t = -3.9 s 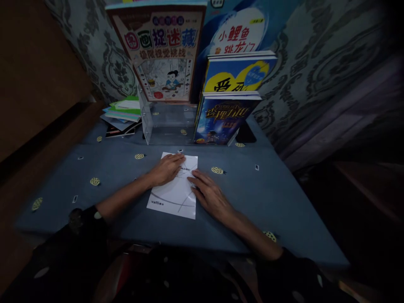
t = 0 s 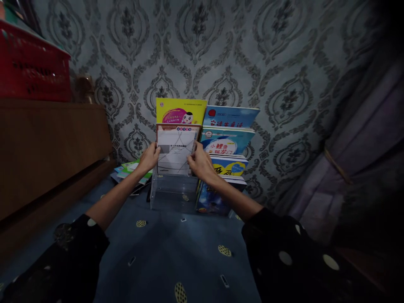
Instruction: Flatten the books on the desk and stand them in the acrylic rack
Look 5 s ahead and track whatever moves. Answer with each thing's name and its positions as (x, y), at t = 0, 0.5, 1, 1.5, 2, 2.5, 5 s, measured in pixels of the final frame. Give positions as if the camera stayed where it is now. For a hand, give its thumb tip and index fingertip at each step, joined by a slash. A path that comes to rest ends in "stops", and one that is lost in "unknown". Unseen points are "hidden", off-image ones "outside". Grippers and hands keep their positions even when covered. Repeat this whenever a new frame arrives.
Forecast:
white booklet with grey lines: (175, 151) (176, 152) (176, 154) (175, 156) (175, 159) stops
green picture book: (135, 169) (135, 169) (135, 169) (135, 169) (135, 169) (138, 169) (158, 267)
left hand: (158, 148)/(159, 150) (160, 146)/(161, 145) (159, 145)/(164, 141) (161, 147)/(164, 142) (145, 162)/(148, 156) (148, 181)/(145, 175) outside
right hand: (189, 156)/(192, 141) (190, 166)/(191, 151) (184, 194)/(182, 179) (175, 210)/(170, 197) (181, 227)/(176, 216) (187, 232)/(184, 229) (192, 238)/(187, 235)

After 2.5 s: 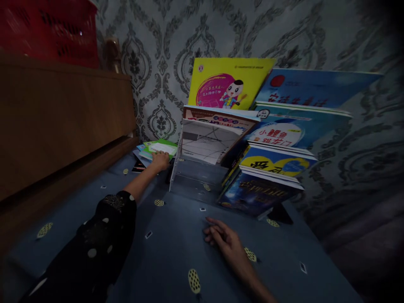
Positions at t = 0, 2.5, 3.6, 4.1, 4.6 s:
green picture book: (160, 149) (175, 257) (193, 269) (186, 280) (148, 297)
red book with white panel: hidden hidden (174, 256) (171, 259) (143, 278)
left hand: (169, 162)/(167, 156) outside (159, 231)/(159, 211) (150, 216)/(148, 205) (134, 217)/(130, 211)
right hand: (208, 225)/(204, 219) (213, 232)/(207, 226) (216, 241)/(210, 230) (208, 248)/(205, 233) (182, 254)/(180, 236)

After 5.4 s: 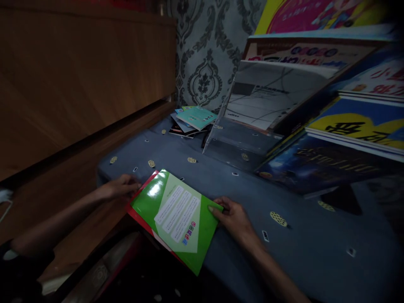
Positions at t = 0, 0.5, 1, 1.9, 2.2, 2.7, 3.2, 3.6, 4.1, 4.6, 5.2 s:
green picture book: (177, 217) (175, 200) (179, 191) (195, 195) (200, 196) (209, 206) (208, 206) (216, 210) (216, 206) stops
red book with white panel: (170, 220) (163, 199) (163, 187) (190, 133) (196, 121) (196, 121) (191, 116) stops
left hand: (146, 187)/(137, 190) (140, 167)/(138, 167) (157, 182)/(158, 174) unknown
right hand: (208, 206)/(212, 207) (201, 206)/(204, 205) (203, 201)/(199, 198) (218, 206)/(211, 199) (224, 210)/(219, 210) (243, 214)/(238, 222) (243, 216)/(238, 221) (252, 217)/(246, 218) (240, 245)/(238, 221) (218, 192)/(209, 177) (223, 186)/(226, 173)

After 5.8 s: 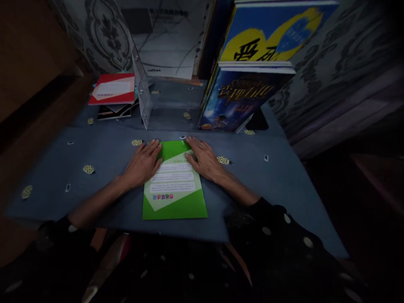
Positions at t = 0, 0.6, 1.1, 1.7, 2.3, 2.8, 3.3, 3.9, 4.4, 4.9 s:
left hand: (161, 158)/(162, 145) (172, 159)/(178, 148) (189, 181)/(199, 174) (194, 214)/(205, 210) (180, 227)/(201, 221) (153, 231)/(168, 221) (153, 231)/(169, 221) (156, 217)/(171, 209) (155, 165)/(160, 154) (155, 166)/(160, 154)
right hand: (186, 154)/(183, 139) (192, 152)/(187, 141) (192, 152)/(186, 142) (192, 152)/(187, 142) (192, 153)/(187, 143) (166, 194)/(155, 187) (153, 167)/(147, 156) (155, 173)/(145, 166) (153, 225)/(139, 213) (174, 233)/(161, 215)

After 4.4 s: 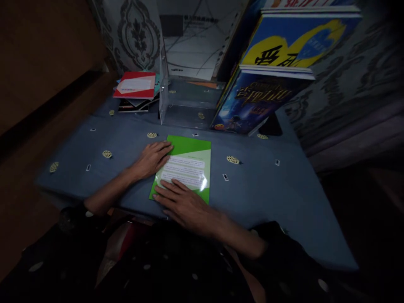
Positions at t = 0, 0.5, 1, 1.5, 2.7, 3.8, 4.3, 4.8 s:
green picture book: (184, 169) (184, 169) (185, 177) (188, 198) (191, 176) (189, 174) stops
left hand: (168, 156)/(174, 147) (168, 157)/(173, 147) (166, 187)/(176, 169) (152, 216)/(173, 205) (181, 160)/(179, 154) (184, 150)/(183, 140) (187, 151)/(190, 142) (200, 155)/(204, 145)
right hand: (162, 209)/(150, 197) (181, 219)/(171, 201) (202, 227)/(193, 204) (220, 238)/(202, 230) (209, 162)/(209, 157) (201, 151)/(198, 141) (209, 146)/(203, 137) (210, 145)/(203, 139)

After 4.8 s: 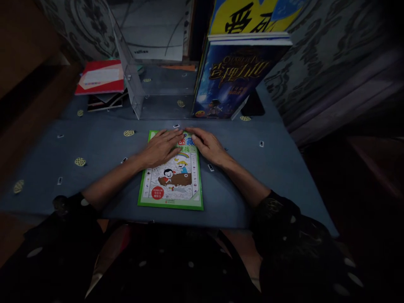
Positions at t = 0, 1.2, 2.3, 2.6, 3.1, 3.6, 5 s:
left hand: (181, 148)/(185, 137) (192, 160)/(200, 157) (192, 217)/(202, 194) (192, 215)/(203, 195) (163, 146)/(164, 137) (190, 143)/(198, 135) (188, 209)/(200, 199)
right hand: (190, 136)/(183, 130) (199, 137)/(192, 135) (198, 171)/(190, 157) (200, 172)/(190, 160) (189, 165)/(184, 151) (189, 164)/(184, 150) (192, 206)/(195, 174)

